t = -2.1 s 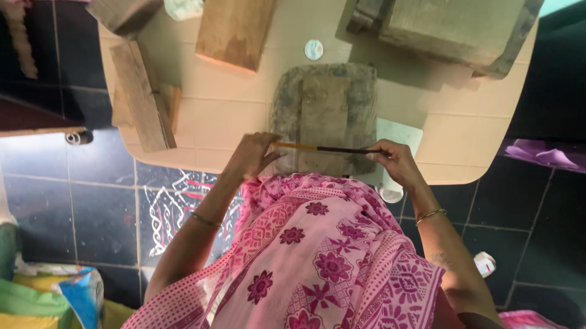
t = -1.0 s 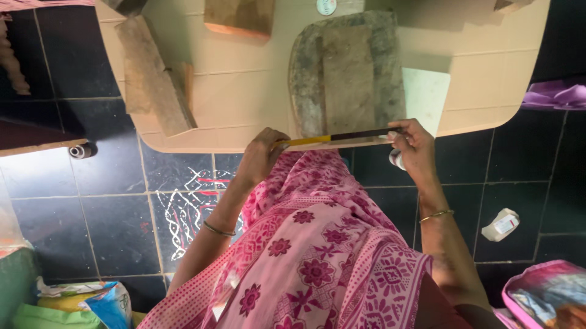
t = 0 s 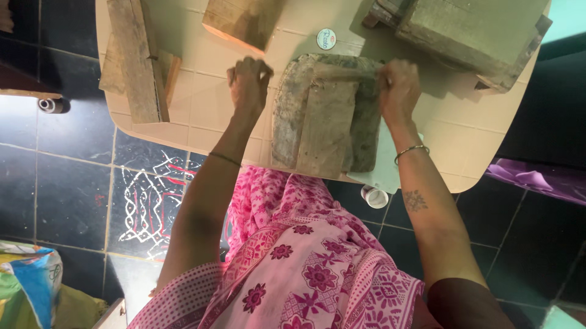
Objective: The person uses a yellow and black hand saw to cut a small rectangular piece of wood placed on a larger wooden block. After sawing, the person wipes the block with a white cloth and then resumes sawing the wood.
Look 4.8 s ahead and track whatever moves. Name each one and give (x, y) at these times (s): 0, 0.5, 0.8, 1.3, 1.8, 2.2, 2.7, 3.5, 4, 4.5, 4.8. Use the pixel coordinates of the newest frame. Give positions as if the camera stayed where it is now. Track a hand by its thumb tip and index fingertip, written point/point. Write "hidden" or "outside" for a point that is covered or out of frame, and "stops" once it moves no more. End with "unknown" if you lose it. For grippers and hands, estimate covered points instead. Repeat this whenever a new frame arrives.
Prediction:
yellow and black hacksaw blade: (320, 78) (312, 169) (322, 82) (316, 155) (320, 66) (309, 144) (323, 70) (311, 125) (317, 109) (310, 120) (318, 65)
left hand: (270, 76)/(269, 74) (263, 170)/(264, 170) (270, 82)/(269, 77) (262, 148)/(264, 149) (265, 71)/(266, 69) (257, 144)/(258, 143) (266, 75)/(267, 72) (256, 122)/(257, 121) (266, 116)/(267, 117) (254, 116)/(256, 110) (258, 67)/(259, 63)
right hand: (383, 75)/(383, 72) (367, 174)/(367, 169) (387, 86)/(385, 83) (371, 158)/(372, 157) (385, 78)/(385, 74) (366, 155)/(366, 154) (390, 79)/(387, 77) (368, 127)/(373, 121) (377, 118)/(377, 117) (366, 124)/(369, 117) (377, 65)/(377, 62)

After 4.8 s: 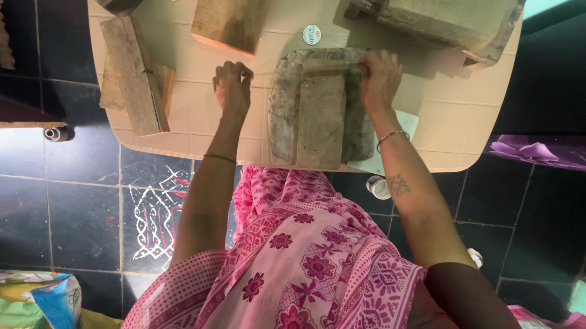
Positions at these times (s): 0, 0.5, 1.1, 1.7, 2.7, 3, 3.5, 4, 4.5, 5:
yellow and black hacksaw blade: (306, 71) (300, 166) (306, 90) (302, 144) (364, 99) (343, 95) (344, 95) (347, 88) (337, 110) (326, 164)
small flat rectangular wooden plank: (321, 114) (321, 114) (321, 114) (321, 114) (317, 125) (317, 124) (333, 114) (323, 117) stops
left hand: (248, 79)/(249, 76) (249, 169)/(252, 165) (255, 100)/(255, 100) (251, 132)/(251, 124) (319, 146)/(286, 124) (316, 142)/(291, 126) (320, 117)/(305, 111) (327, 125)/(319, 116) (297, 122)/(273, 110) (266, 167)/(268, 151)
right hand: (363, 66)/(363, 63) (356, 166)/(356, 161) (365, 98)/(364, 93) (355, 168)/(353, 166) (358, 145)/(348, 143) (346, 142)/(337, 143) (347, 144)/(334, 142) (345, 139)/(331, 138) (360, 151)/(353, 148) (368, 171)/(370, 174)

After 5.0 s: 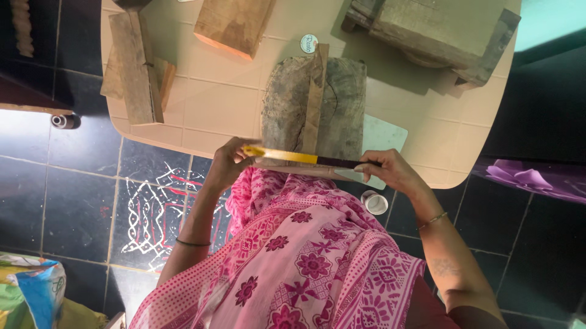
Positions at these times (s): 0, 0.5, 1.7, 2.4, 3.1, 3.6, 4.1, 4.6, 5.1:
yellow and black hacksaw blade: (316, 160) (322, 81) (315, 89) (301, 138) (302, 53) (302, 149) (305, 105) (305, 85) (302, 165)
left hand: (256, 159)/(259, 143) (260, 85)/(259, 80) (258, 92)/(254, 86) (237, 134)/(239, 131) (243, 64)/(241, 62) (238, 145)/(239, 141) (244, 103)/(243, 99) (246, 98)/(246, 97) (231, 159)/(233, 153)
right hand: (357, 169)/(359, 173) (365, 81)/(371, 73) (368, 86)/(362, 81) (362, 151)/(353, 141) (367, 55)/(361, 48) (364, 162)/(353, 152) (359, 102)/(357, 105) (368, 91)/(360, 84) (359, 173)/(355, 173)

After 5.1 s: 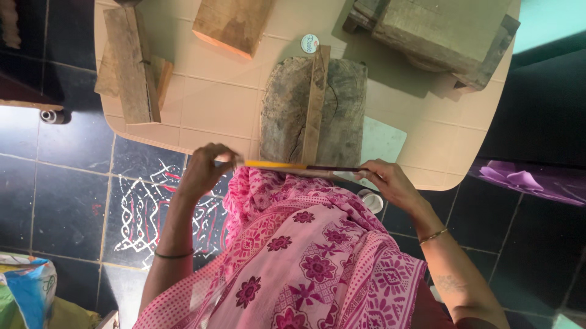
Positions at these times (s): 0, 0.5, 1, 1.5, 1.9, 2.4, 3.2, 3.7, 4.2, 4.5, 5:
yellow and black hacksaw blade: (307, 166) (363, 111) (422, 114) (388, 111) (340, 124) (300, 156) (296, 162) (307, 98) (304, 88) (299, 132) (292, 174)
small flat rectangular wooden plank: (315, 107) (316, 118) (297, 113) (295, 109) (293, 112) (300, 115) stops
left hand: (236, 159)/(237, 153) (319, 155)/(297, 125) (281, 143)/(277, 132) (283, 135)/(276, 122) (273, 134)/(255, 113) (249, 148)/(237, 133) (244, 156)/(242, 150) (251, 94)/(249, 90) (248, 95)/(246, 94) (244, 138)/(242, 139) (234, 173)/(236, 170)
right hand: (363, 175)/(358, 175) (371, 170)/(367, 160) (381, 162)/(376, 156) (366, 162)/(361, 157) (356, 170)/(351, 166) (339, 180)/(340, 177) (342, 169)/(340, 162) (355, 102)/(358, 94) (356, 95)/(357, 93) (351, 138)/(350, 136) (345, 177)/(344, 170)

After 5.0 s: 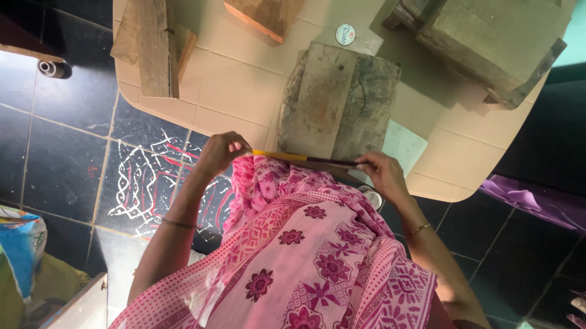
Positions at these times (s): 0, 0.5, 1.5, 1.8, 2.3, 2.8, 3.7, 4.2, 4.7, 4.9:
yellow and black hacksaw blade: (307, 159) (314, 95) (321, 66) (314, 96) (303, 142) (306, 143) (326, 46) (317, 97) (302, 149) (294, 170)
left hand: (247, 152)/(248, 149) (255, 89)/(257, 85) (261, 69)/(258, 66) (255, 99)/(252, 99) (244, 141)/(242, 142) (249, 136)/(249, 132) (261, 39)/(261, 38) (256, 91)/(254, 92) (241, 145)/(240, 144) (233, 157)/(234, 153)
right hand: (359, 168)/(359, 161) (368, 104)/(369, 97) (377, 82)/(377, 77) (371, 111)/(369, 107) (358, 157)/(356, 154) (362, 151)/(362, 145) (390, 60)/(389, 56) (373, 115)/(374, 112) (357, 168)/(357, 164) (352, 184)/(354, 179)

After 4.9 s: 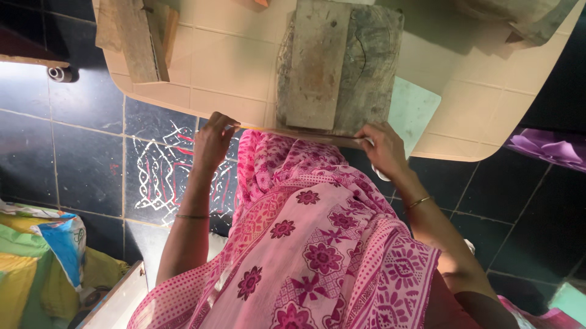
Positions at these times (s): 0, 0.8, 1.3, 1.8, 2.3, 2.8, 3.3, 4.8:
yellow and black hacksaw blade: (298, 133) (307, 40) (308, 22) (297, 91) (294, 134) (292, 65) (287, 9) (282, 114)
left hand: (235, 127)/(236, 123) (239, 39)/(239, 33) (239, 36)/(240, 29) (234, 100)/(232, 101) (229, 137)/(231, 133) (224, 63)/(225, 60) (221, 15)/(222, 9) (219, 113)/(218, 109)
right hand: (360, 142)/(361, 136) (369, 44)/(372, 38) (376, 25)/(378, 21) (361, 95)/(360, 92) (359, 134)/(360, 129) (357, 64)/(361, 60) (370, 10)/(368, 5) (344, 112)/(340, 104)

